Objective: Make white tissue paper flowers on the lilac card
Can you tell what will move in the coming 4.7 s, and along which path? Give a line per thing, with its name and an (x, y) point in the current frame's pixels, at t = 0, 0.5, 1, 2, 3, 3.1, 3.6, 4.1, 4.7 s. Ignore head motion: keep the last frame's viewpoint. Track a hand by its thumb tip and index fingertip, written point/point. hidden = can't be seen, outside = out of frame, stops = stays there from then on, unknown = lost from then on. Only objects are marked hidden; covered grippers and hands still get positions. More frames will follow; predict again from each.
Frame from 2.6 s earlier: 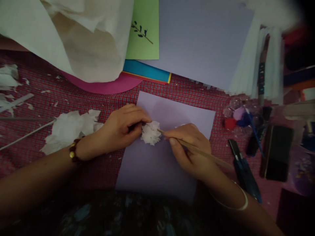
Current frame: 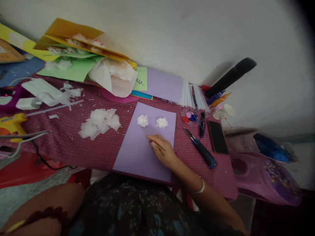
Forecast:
flat wooden stick: (157, 145) (163, 134) (164, 135) (163, 132) (163, 128) (163, 128) (166, 126) (155, 135) (138, 135)
right hand: (154, 143)/(147, 138) (155, 129)/(148, 123) (156, 129)/(150, 124) (155, 125)/(149, 123) (156, 123)/(150, 121) (155, 124)/(150, 122) (157, 123)/(152, 121) (151, 134)/(145, 131) (155, 132)/(147, 121)

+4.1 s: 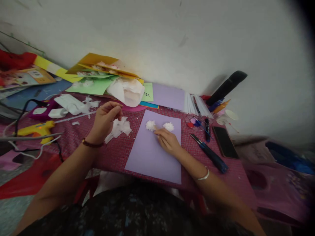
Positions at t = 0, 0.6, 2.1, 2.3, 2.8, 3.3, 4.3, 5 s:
flat wooden stick: (163, 138) (146, 139) stops
plain lilac paper sheet: (168, 96) (168, 96) (168, 96) (168, 96) (168, 96) (168, 96) (168, 96) (169, 81)
left hand: (122, 109)/(122, 110) (142, 124)/(141, 124) (168, 167)/(166, 167) (168, 167)/(166, 167) (169, 168)/(168, 169) (168, 165)/(170, 169) (169, 168)/(177, 160) (168, 167)/(176, 160)
right hand: (159, 137)/(153, 134) (163, 134)/(156, 125) (211, 137)/(211, 138) (212, 139)/(212, 140) (211, 134)/(213, 138) (145, 130)/(144, 130) (179, 119)/(178, 116) (180, 89)/(179, 85)

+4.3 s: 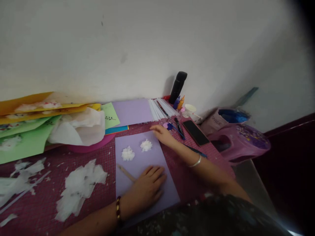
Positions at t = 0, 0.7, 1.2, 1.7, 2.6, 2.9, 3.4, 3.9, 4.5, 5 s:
flat wooden stick: (127, 174) (127, 174) (127, 174) (127, 174) (127, 174) (127, 174) (127, 174) (127, 174) (127, 174) (115, 180)
black-handled scissors: hidden (131, 111) hidden hidden (151, 145) (149, 146) (149, 148) (150, 132) (144, 127) (144, 127)
plain lilac paper sheet: (133, 111) (127, 100) (131, 106) (131, 107) (133, 111) stops
left hand: (164, 192)/(168, 177) (163, 192)/(167, 178) (164, 193)/(167, 180) (164, 191)/(165, 182) (163, 189)/(165, 182) (163, 187)/(165, 182) (163, 188)/(164, 183) (162, 187)/(165, 183) (162, 187)/(161, 187) (138, 183)/(138, 184)
right hand: (153, 133)/(150, 131) (141, 105)/(138, 102) (132, 109)/(131, 106) unknown

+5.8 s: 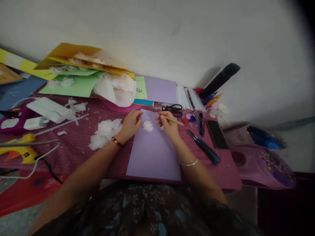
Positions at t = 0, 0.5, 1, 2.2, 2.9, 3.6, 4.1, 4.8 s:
flat wooden stick: (171, 120) (164, 123) (160, 122) (162, 122) (160, 122) (160, 122) (162, 123) (169, 122)
left hand: (141, 118)/(143, 116) (142, 124)/(147, 122) (140, 124)/(146, 120) (141, 125)/(146, 125) (141, 125)/(146, 125) (140, 125)/(146, 121) (140, 126)/(146, 124) (140, 125)/(146, 125)
right hand: (161, 115)/(159, 115) (156, 121)/(154, 119) (156, 120)/(156, 123) (158, 118)/(157, 125) (157, 119)/(155, 125) (156, 120)/(155, 125) (158, 119)/(158, 125) (162, 118)/(162, 126)

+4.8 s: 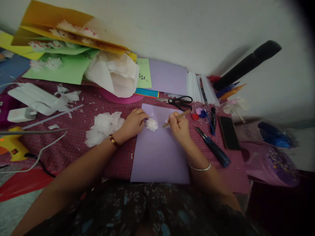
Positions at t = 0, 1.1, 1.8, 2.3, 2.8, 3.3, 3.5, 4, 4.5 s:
flat wooden stick: (177, 119) (169, 121) (167, 122) stops
right hand: (169, 115)/(167, 124) (163, 118)/(161, 125) (160, 121)/(159, 129) (160, 121)/(158, 128) (157, 122)/(156, 129) stops

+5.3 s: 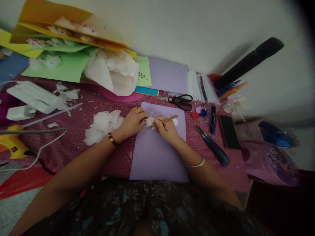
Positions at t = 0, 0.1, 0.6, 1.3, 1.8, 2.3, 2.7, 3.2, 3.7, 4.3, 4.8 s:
flat wooden stick: (164, 121) (164, 121) (165, 120) (168, 121) (163, 124) (167, 121) (173, 119) (192, 124) (200, 124) (192, 127) (186, 125)
left hand: (144, 119)/(148, 120) (144, 119)/(148, 120) (144, 119)/(148, 120) (143, 119)/(148, 119) (143, 118)/(148, 119) (143, 119)/(148, 119) (143, 119)/(148, 119) (142, 118)/(149, 116) (141, 118)/(148, 118) (143, 121)/(148, 119) (143, 120)/(147, 107)
right hand: (155, 120)/(154, 127) (155, 120)/(154, 127) (155, 120)/(154, 127) (159, 119)/(155, 125) (153, 123)/(151, 127) (158, 120)/(158, 127) (163, 118)/(161, 125) (180, 120)/(175, 125) (191, 118)/(184, 123) (181, 123)/(178, 127) (178, 122)/(175, 125)

